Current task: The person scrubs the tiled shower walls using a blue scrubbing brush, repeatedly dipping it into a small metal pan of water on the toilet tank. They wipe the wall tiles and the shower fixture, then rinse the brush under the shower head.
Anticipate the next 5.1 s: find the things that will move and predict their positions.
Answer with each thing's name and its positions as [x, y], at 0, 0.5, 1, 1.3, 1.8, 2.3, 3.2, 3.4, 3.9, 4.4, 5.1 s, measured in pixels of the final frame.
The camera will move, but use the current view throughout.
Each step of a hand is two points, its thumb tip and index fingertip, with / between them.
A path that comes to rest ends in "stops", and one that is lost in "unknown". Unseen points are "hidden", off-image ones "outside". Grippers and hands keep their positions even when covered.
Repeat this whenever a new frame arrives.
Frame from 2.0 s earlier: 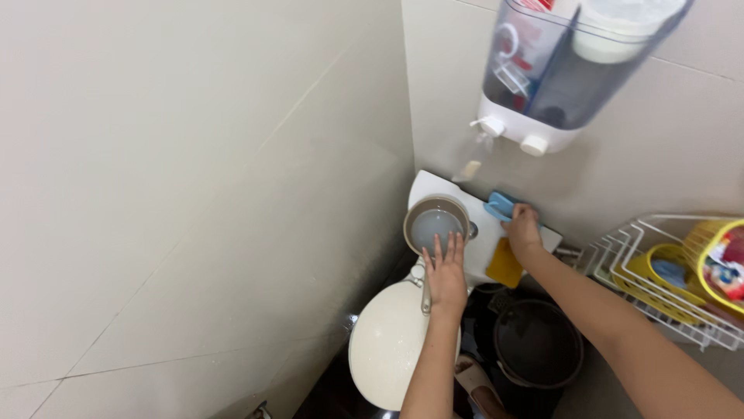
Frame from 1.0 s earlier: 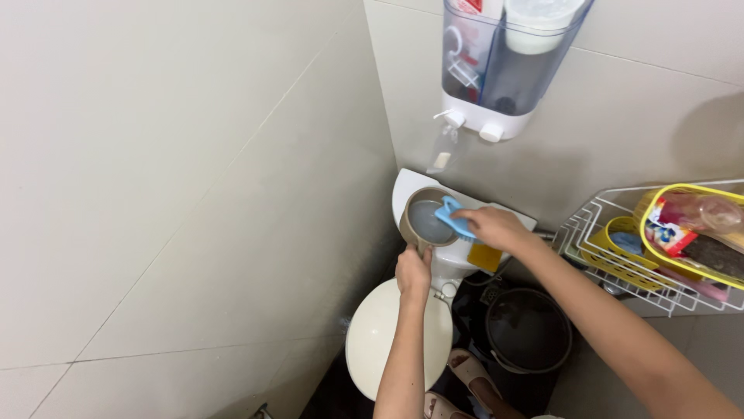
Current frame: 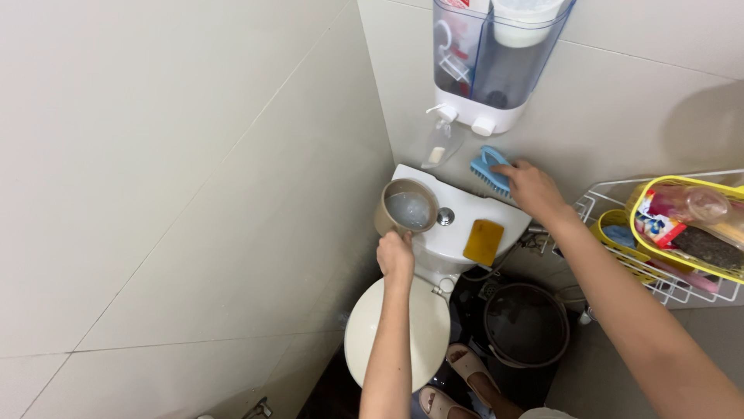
blue scrubbing brush: [492, 170] [496, 180] [504, 183] [507, 182] [519, 174] [505, 168] [551, 147] [575, 138] [590, 115] [597, 116] [624, 79]
beige long-handled water pan: [407, 211] [421, 190] [425, 198] [453, 192] [434, 203] [420, 211] [415, 212] [414, 214] [412, 223] stops
left hand: [409, 233]/[400, 243] [423, 205]/[414, 207] [426, 214]/[417, 216] [449, 209]/[444, 208] [431, 219]/[420, 226] [418, 233]/[411, 241] [420, 240]/[410, 242] [428, 241]/[395, 224] [435, 210]/[405, 187] [489, 183]/[511, 139] [476, 184]/[480, 133]
right hand: [513, 181]/[491, 169] [515, 188]/[498, 177] [524, 186]/[508, 175] [529, 186]/[510, 176] [544, 195]/[520, 174] [527, 188]/[516, 165] [539, 173]/[548, 151] [557, 167]/[562, 147] [573, 152]/[560, 106] [575, 157]/[567, 112] [586, 126]/[594, 89]

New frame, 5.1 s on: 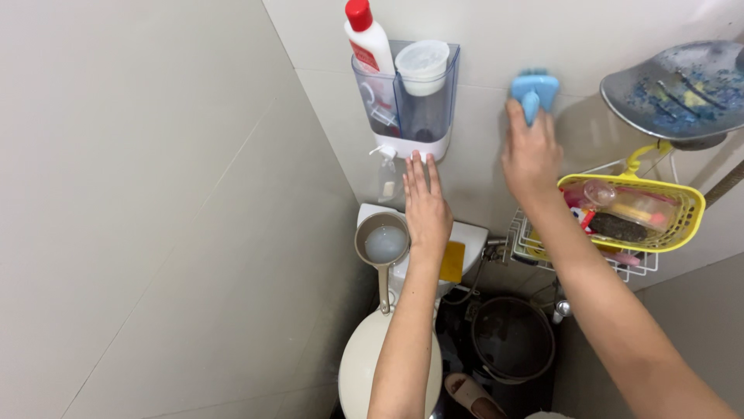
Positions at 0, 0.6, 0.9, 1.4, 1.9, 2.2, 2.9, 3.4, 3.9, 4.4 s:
blue scrubbing brush: [534, 95] [550, 82] [583, 112] [590, 92] [591, 90] [530, 101] [487, 106] [485, 103] [496, 25] outside
right hand: [513, 138]/[511, 106] [537, 146]/[530, 96] [569, 162]/[557, 114] [588, 143]/[576, 106] [581, 144]/[576, 103] [524, 146]/[505, 118] [488, 150]/[467, 123] [486, 150]/[463, 114] [484, 104]/[472, 52] [457, 51]/[430, 19]

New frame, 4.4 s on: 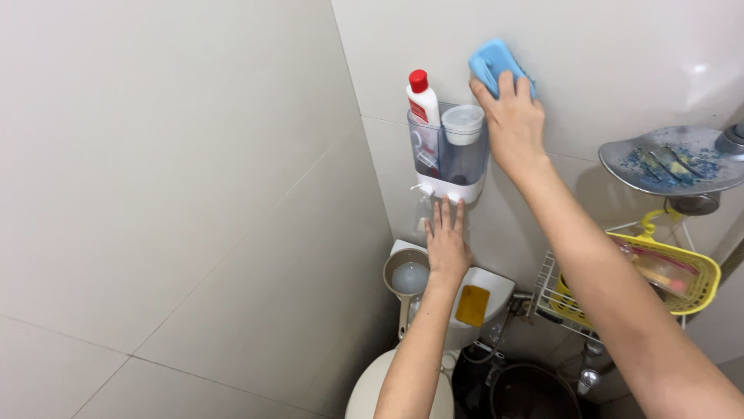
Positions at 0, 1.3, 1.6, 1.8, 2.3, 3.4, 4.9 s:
blue scrubbing brush: [500, 68] outside outside outside [306, 45] hidden hidden
left hand: [459, 247]/[458, 198] [189, 193]/[170, 158] [194, 193]/[179, 160] [205, 196]/[190, 164] [207, 201]/[194, 169] [112, 156]/[80, 114] [117, 159]/[73, 121]
right hand: [495, 108]/[474, 82] [500, 15]/outside outside [434, 36]/outside [306, 79]/[304, 22] outside unknown

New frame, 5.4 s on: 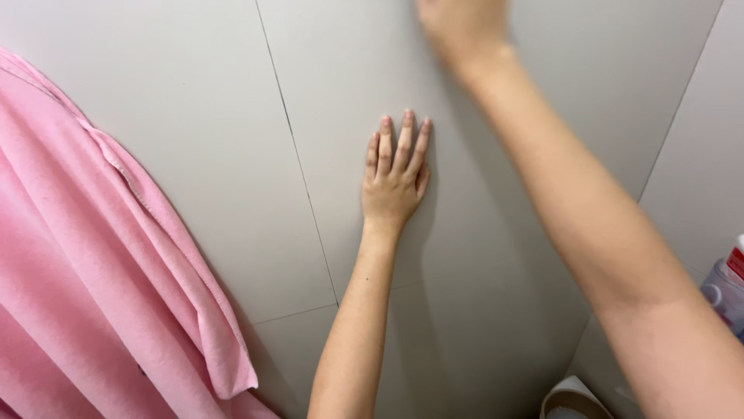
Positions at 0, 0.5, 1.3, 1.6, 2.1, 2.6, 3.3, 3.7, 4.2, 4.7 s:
blue scrubbing brush: hidden hidden [433, 139] [469, 131] [445, 177] [425, 172] [468, 173] [451, 196] [462, 171] [469, 205]
left hand: [419, 157]/[424, 120] [414, 160]/[420, 125] [368, 154]/[374, 118] [367, 154]/[372, 117] [366, 157]/[372, 118] [364, 159]/[372, 118] stops
right hand: outside [408, 43]/[402, 17] [429, 172]/[420, 137] [452, 165]/[453, 125] [434, 201]/[429, 168] [418, 198]/[409, 164] [451, 199]/[455, 165] [442, 218]/[442, 187] [451, 201]/[457, 167] [452, 232]/[460, 203]

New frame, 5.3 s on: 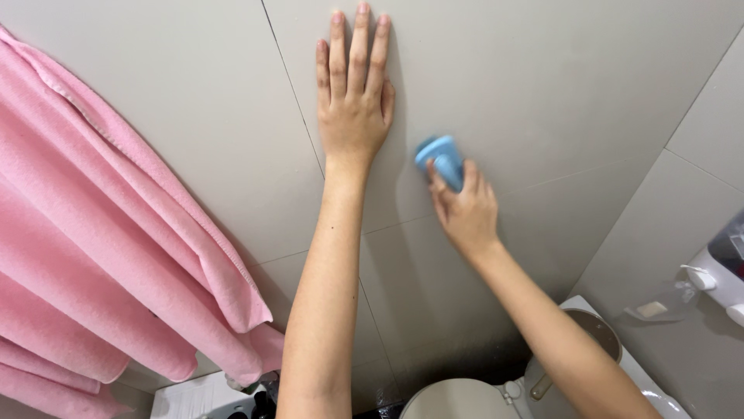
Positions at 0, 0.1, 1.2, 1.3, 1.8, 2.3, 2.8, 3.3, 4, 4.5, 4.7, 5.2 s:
blue scrubbing brush: [442, 163] [438, 177] [504, 184] [524, 174] [522, 175] [544, 181] [559, 175] [597, 167] [601, 171] [551, 172] [542, 134] [542, 229]
left hand: [368, 76]/[381, 15] [369, 75]/[382, 14] [368, 76]/[382, 21] [367, 78]/[382, 21] [369, 83]/[376, 22] [377, 90]/[379, 32] [378, 89]/[380, 33] stops
right hand: [437, 190]/[431, 164] [436, 198]/[428, 173] [487, 200]/[503, 172] [498, 188]/[521, 158] [496, 189]/[522, 159] [520, 189]/[554, 161] [533, 186]/[570, 158] [574, 176]/[618, 154] [573, 172]/[621, 148] [523, 181]/[556, 150] [509, 159]/[539, 126] [530, 252]/[540, 219]

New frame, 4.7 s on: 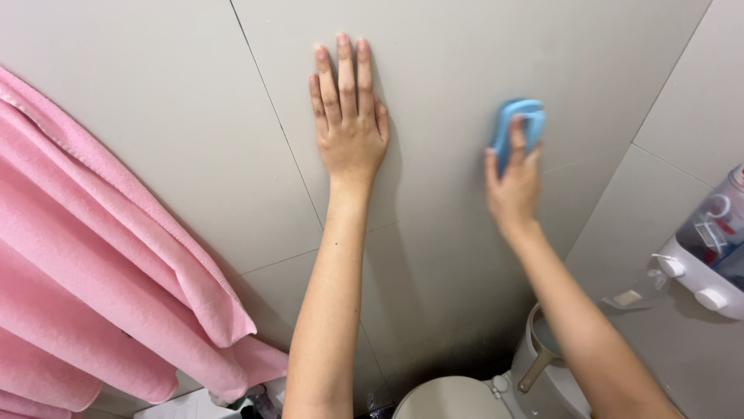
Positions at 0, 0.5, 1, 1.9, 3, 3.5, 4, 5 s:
blue scrubbing brush: [518, 133] [524, 225] [554, 318] [547, 325] [383, 67] [313, 115] [377, 92] [376, 209]
left hand: [361, 95]/[359, 41] [360, 93]/[359, 42] [414, 230]/[424, 202] [414, 321]/[422, 305] [301, 192]/[274, 160] stops
right hand: [488, 158]/[515, 125] [514, 248]/[521, 215] [563, 337]/[561, 324] [557, 331]/[545, 328] [387, 119]/[373, 83] [326, 159]/[309, 130] [369, 140]/[366, 107] [382, 230]/[365, 214]

